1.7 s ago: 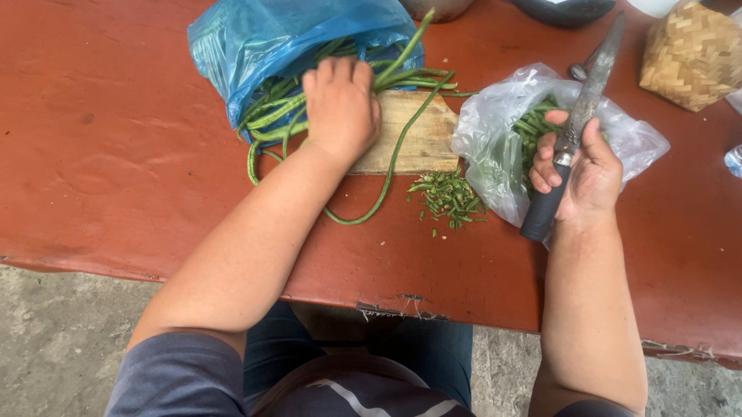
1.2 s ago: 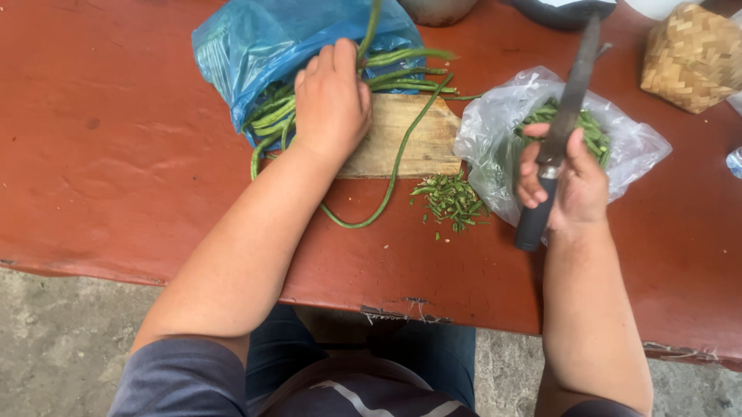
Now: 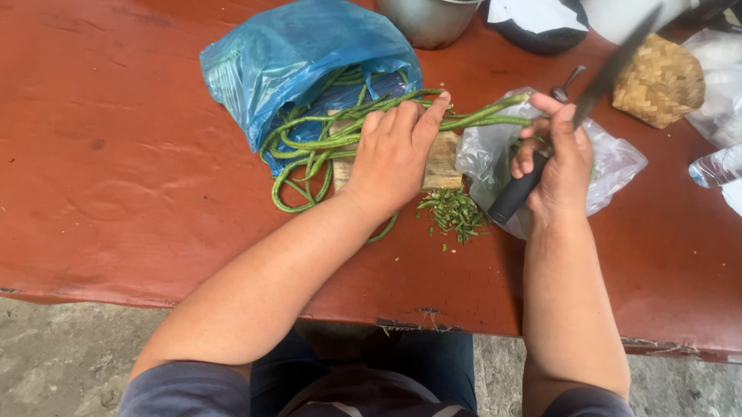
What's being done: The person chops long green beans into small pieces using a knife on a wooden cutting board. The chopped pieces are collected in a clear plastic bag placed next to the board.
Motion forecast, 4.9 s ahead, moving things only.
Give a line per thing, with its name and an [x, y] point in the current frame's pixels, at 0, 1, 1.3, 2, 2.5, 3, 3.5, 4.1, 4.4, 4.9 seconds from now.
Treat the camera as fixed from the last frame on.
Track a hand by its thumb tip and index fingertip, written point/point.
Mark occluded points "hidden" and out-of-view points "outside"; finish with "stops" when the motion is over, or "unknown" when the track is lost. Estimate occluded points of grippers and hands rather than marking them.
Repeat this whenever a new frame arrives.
black-handled knife: [576, 116] [657, 151] [665, 160] [631, 125] [574, 116] [531, 137] [527, 126] [483, 146] [468, 152] [463, 152]
bunch of long green beans: [365, 130] [471, 105] [480, 90] [407, 52] [301, 168] [264, 189] [281, 184] [257, 181] stops
left hand: [418, 140]/[443, 93] [366, 100]/[371, 75] [369, 71]/[362, 64] outside/[296, 0] [241, 154]/[213, 55] [473, 174]/[473, 144] [453, 183]/[455, 168] [445, 166]/[433, 160] [447, 169]/[437, 160] [448, 167]/[442, 159]
right hand: [565, 110]/[541, 107] [688, 120]/[660, 134] [707, 133]/[683, 139] [617, 123]/[598, 131] [537, 137]/[528, 142] [489, 166]/[498, 145] [480, 160]/[475, 151] [512, 147]/[460, 129] [487, 151]/[451, 131] [479, 150]/[450, 157]

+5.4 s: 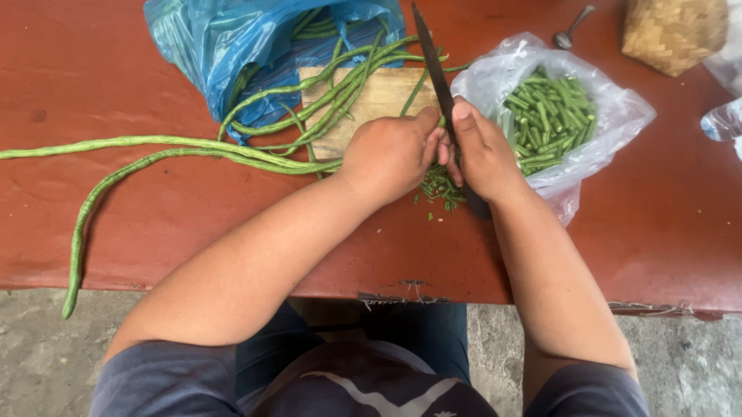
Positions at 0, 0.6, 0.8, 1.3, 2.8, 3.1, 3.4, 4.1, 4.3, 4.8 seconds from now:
black-handled knife: [448, 110] [446, 125] [446, 126] [463, 140] [446, 116] [458, 106] [549, 88] [511, 103] [459, 121] [460, 124]
bunch of long green beans: [215, 149] [212, 148] [215, 148] [231, 157] [226, 162] [238, 165] [238, 168] [266, 173] [271, 173] [275, 180]
left hand: [436, 133]/[430, 131] [431, 135]/[429, 119] [433, 137]/[430, 122] [454, 155]/[445, 144] [430, 129]/[424, 127] [444, 155]/[440, 145] [437, 144]/[437, 102] [427, 140]/[423, 139] [424, 137]/[424, 137] [437, 151]/[435, 149]
right hand: [465, 107]/[442, 133] [462, 124]/[435, 115] [459, 128]/[439, 122] [477, 122]/[451, 149] [459, 128]/[446, 105] [475, 110]/[473, 113] [569, 74]/[553, 78] [517, 123]/[487, 83] [474, 136]/[455, 98] [472, 130]/[465, 125]

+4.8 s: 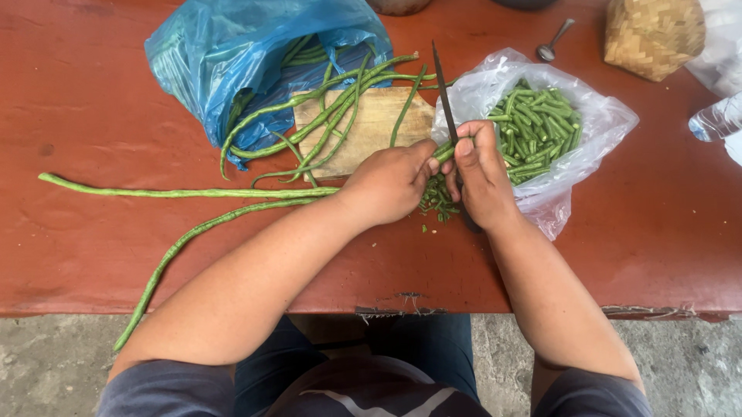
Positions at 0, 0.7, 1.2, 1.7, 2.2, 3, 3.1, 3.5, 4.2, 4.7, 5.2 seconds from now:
black-handled knife: [453, 137] [484, 123] [489, 129] [449, 140] [471, 128] [456, 136] [445, 138] [445, 140] [551, 98] [484, 124] [452, 136]
bunch of long green beans: [276, 198] [286, 202] [300, 198] [294, 202] [304, 205] [301, 207] [300, 207] [297, 209] [308, 208] [314, 202] [312, 198]
left hand: [432, 163]/[430, 161] [434, 168]/[431, 166] [427, 153]/[426, 154] [429, 154]/[427, 157] [440, 176]/[445, 172] [425, 156]/[425, 151] [424, 155]/[427, 148] [429, 155]/[429, 154] [442, 165]/[440, 152] [437, 172]/[438, 128] [425, 152]/[422, 153]
right hand: [465, 141]/[458, 137] [461, 149]/[456, 140] [499, 143]/[467, 107] [462, 154]/[447, 126] [478, 142]/[468, 140] [469, 152]/[448, 128] [460, 156]/[444, 126] [459, 156]/[446, 131] [567, 85]/[553, 86] [456, 148]/[453, 147] [468, 155]/[447, 113]

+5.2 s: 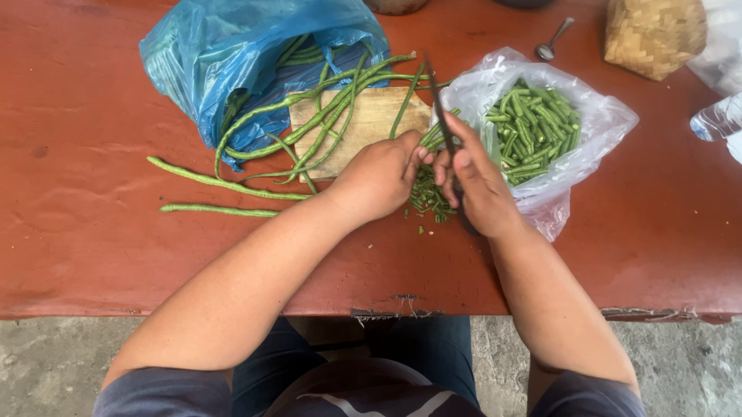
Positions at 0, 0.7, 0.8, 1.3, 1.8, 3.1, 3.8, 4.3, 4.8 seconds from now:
black-handled knife: [448, 137] [442, 140] [443, 139] [466, 135] [474, 130] [557, 103] [505, 113] [455, 139] [451, 140]
bunch of long green beans: [307, 199] [313, 206] [314, 205] [314, 204] [322, 194] [329, 200] [337, 185] stops
left hand: [421, 153]/[418, 154] [429, 165]/[429, 167] [433, 172]/[436, 170] [436, 170]/[432, 172] [424, 155]/[421, 158] [442, 170]/[440, 167] [433, 166]/[433, 144] [422, 150]/[421, 152] [424, 148]/[428, 154]
right hand: [464, 156]/[443, 114] [455, 154]/[447, 143] [455, 151]/[451, 146] [445, 156]/[447, 155] [485, 146]/[454, 126] [575, 85]/[566, 90] [466, 138]/[463, 140] [471, 153]/[452, 108] [465, 155]/[446, 117]

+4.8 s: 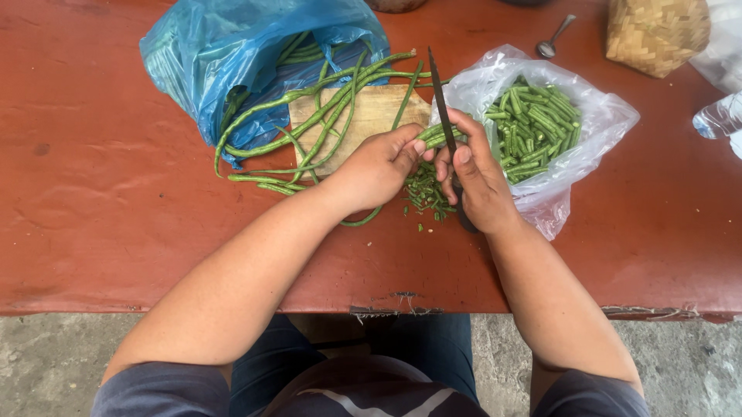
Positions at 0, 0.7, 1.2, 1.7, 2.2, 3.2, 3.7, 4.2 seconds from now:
black-handled knife: [450, 137] [472, 128] [514, 111] [445, 136] [449, 137] [446, 135] [443, 138] [551, 96]
bunch of long green beans: [336, 178] [340, 193] [353, 178] [364, 173] [355, 185] [409, 151] [419, 158] [427, 160]
left hand: [423, 145]/[427, 152] [435, 170]/[434, 173] [421, 161]/[419, 160] [428, 151]/[426, 159] [437, 169]/[438, 169] [420, 155]/[417, 154] [432, 165]/[432, 165] [434, 165]/[435, 156]
right hand: [464, 152]/[446, 114] [462, 144]/[458, 141] [519, 131]/[485, 124] [458, 155]/[441, 117] [460, 146]/[453, 142] [459, 151]/[440, 127] [454, 150]/[448, 139] [573, 79]/[552, 88]

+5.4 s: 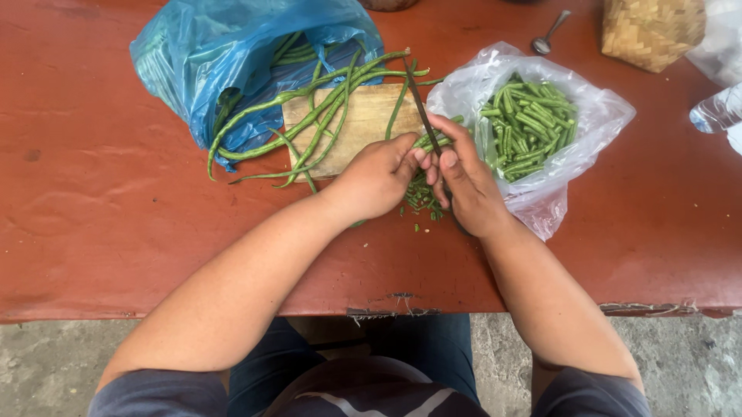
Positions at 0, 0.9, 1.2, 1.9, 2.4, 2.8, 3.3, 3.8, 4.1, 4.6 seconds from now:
black-handled knife: [434, 141] [456, 135] [508, 107] [442, 137] [554, 103] [473, 125] [504, 111] [445, 138] [446, 138] [461, 126]
bunch of long green beans: [417, 146] [426, 171] [426, 151] [427, 152] [439, 163] [435, 163] [441, 155] [433, 140] [435, 146] [453, 169]
left hand: [421, 154]/[422, 157] [435, 178]/[430, 176] [418, 164]/[422, 166] [426, 160]/[430, 166] [438, 171]/[440, 173] [437, 169]/[429, 121] [426, 163]/[423, 160] [417, 146]/[415, 147] [420, 151]/[420, 151] [441, 176]/[437, 173]
right hand: [449, 155]/[433, 120] [439, 158]/[443, 159] [507, 123]/[488, 121] [457, 150]/[445, 134] [575, 82]/[563, 88] [457, 148]/[450, 139] [472, 131]/[470, 130] [460, 148]/[440, 121] [461, 149]/[446, 132] [473, 134]/[462, 139]

